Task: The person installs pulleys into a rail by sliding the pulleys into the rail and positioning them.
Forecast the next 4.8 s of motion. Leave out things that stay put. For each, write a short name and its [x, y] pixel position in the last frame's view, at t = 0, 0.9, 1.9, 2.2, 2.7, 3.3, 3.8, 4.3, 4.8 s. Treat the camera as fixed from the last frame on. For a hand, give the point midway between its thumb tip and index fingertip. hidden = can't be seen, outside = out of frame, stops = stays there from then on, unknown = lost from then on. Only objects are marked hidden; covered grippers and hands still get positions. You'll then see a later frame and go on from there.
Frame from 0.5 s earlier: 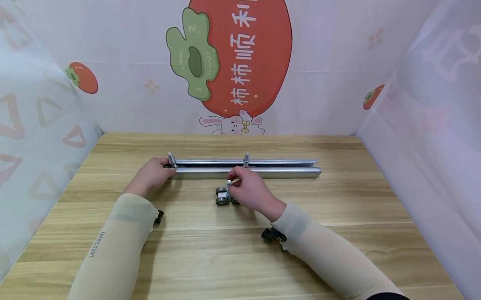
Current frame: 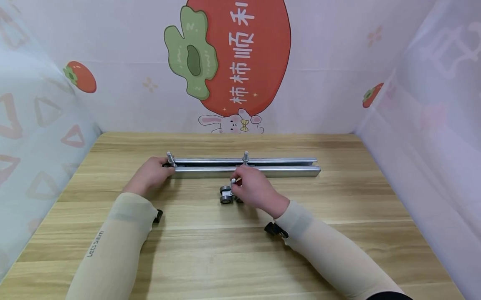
metal four-wheel pulley with bolt: [231, 193] [286, 187] [357, 176] [357, 172] [345, 170] [326, 168] [319, 166] [316, 166] [315, 165]
right hand: [229, 185] [288, 179] [362, 166] [362, 162] [350, 160] [329, 158] [320, 159] [316, 158] [315, 157]

